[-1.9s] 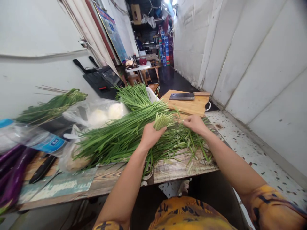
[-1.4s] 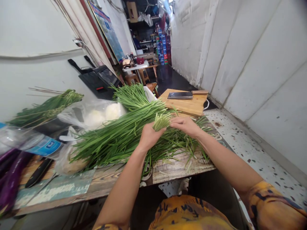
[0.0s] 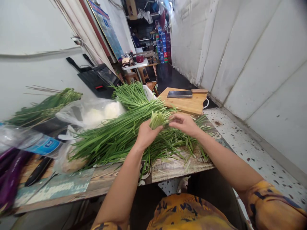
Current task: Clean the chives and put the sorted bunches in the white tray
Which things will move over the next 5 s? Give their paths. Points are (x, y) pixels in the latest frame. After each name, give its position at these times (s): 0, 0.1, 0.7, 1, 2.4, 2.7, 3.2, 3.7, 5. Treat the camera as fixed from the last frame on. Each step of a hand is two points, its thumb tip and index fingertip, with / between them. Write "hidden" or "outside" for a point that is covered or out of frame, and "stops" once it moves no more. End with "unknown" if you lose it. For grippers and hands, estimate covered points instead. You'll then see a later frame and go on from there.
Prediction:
right hand: (168, 124)/(168, 124) (165, 127)/(166, 127) (168, 128)/(169, 129) (174, 115)/(176, 124) (169, 127)/(171, 129) (172, 121)/(175, 126) (168, 123)/(170, 126) (167, 126)/(167, 127) (168, 121)/(171, 124)

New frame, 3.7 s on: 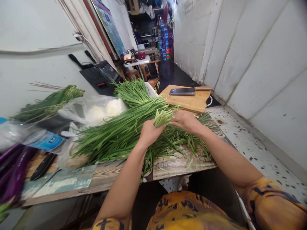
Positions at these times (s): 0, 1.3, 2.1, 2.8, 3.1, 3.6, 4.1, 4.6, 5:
bunch of green chives: (160, 119) (160, 119) (159, 119) (152, 116) (145, 115) (136, 117) (111, 117) (157, 116) (156, 115)
left hand: (166, 125)/(165, 124) (167, 125)/(165, 121) (166, 125)/(165, 121) (163, 122)/(158, 117) (157, 118)/(154, 117) (146, 118)/(144, 117) (121, 100)/(113, 99) (167, 121)/(165, 116) (165, 122)/(163, 117)
right hand: (169, 124)/(169, 125) (170, 120)/(173, 123) (170, 116)/(173, 122) (169, 122)/(169, 121) unknown

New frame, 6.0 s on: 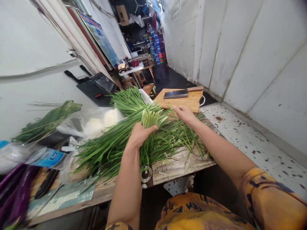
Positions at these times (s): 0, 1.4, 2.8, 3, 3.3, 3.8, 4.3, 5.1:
bunch of green chives: (149, 120) (153, 120) (153, 120) (153, 120) (151, 120) (152, 120) stops
right hand: (169, 110)/(173, 114) (164, 121)/(168, 124) (164, 120)/(166, 122) (162, 120)/(167, 124) (164, 122)/(166, 124) (166, 118)/(170, 119) (161, 127)/(162, 123) (164, 119)/(166, 121)

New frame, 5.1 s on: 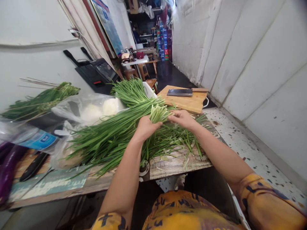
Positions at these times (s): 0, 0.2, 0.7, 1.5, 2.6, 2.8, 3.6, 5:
bunch of green chives: (157, 115) (147, 112) (152, 113) (148, 111) (155, 113) (155, 113) (156, 114) (109, 122)
left hand: (162, 122)/(161, 118) (158, 118)/(155, 114) (159, 120)/(157, 115) (157, 117)/(155, 117) (163, 120)/(160, 115) (162, 120)/(160, 115) (163, 121)/(160, 117) (108, 102)/(105, 102)
right hand: (168, 115)/(169, 118) (170, 112)/(171, 118) (171, 114)/(172, 117) (188, 98)/(186, 104) (170, 111)/(172, 119) (171, 111)/(174, 117) (171, 118)/(173, 123) (154, 139)/(152, 134)

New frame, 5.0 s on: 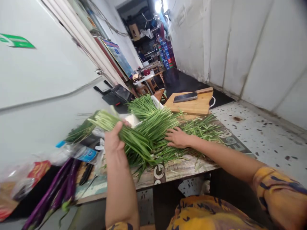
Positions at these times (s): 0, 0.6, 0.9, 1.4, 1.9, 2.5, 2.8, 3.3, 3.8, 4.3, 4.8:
bunch of green chives: (128, 135) (114, 115) (120, 108) (129, 109) (117, 100) (118, 90) (119, 87) (141, 104) (144, 103) (143, 106) (143, 106)
left hand: (125, 121)/(123, 121) (70, 88)/(74, 93) (77, 87)/(78, 91) (93, 92)/(92, 95) (96, 72)/(90, 75) unknown
right hand: (167, 145)/(165, 141) (157, 134)/(154, 130) (169, 117)/(169, 123) (159, 146)/(156, 143) (136, 110)/(145, 117) (187, 129)/(186, 130) (188, 130)/(189, 133) (188, 130)/(190, 134) (187, 129)/(190, 133) (181, 134)/(179, 129) (178, 125)/(179, 127)

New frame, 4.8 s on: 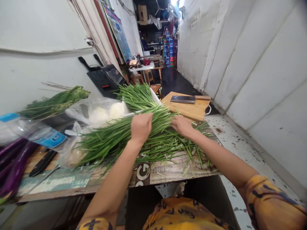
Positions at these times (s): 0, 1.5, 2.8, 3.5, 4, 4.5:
left hand: (152, 118)/(153, 115) (161, 128)/(161, 129) (162, 133)/(163, 135) (161, 131)/(163, 131) (165, 134)/(166, 134) (166, 134)/(167, 133)
right hand: (171, 126)/(172, 128) (174, 129)/(173, 129) (177, 127)/(173, 122) (175, 128)/(180, 127) (173, 130)/(173, 132) (172, 129)/(170, 128)

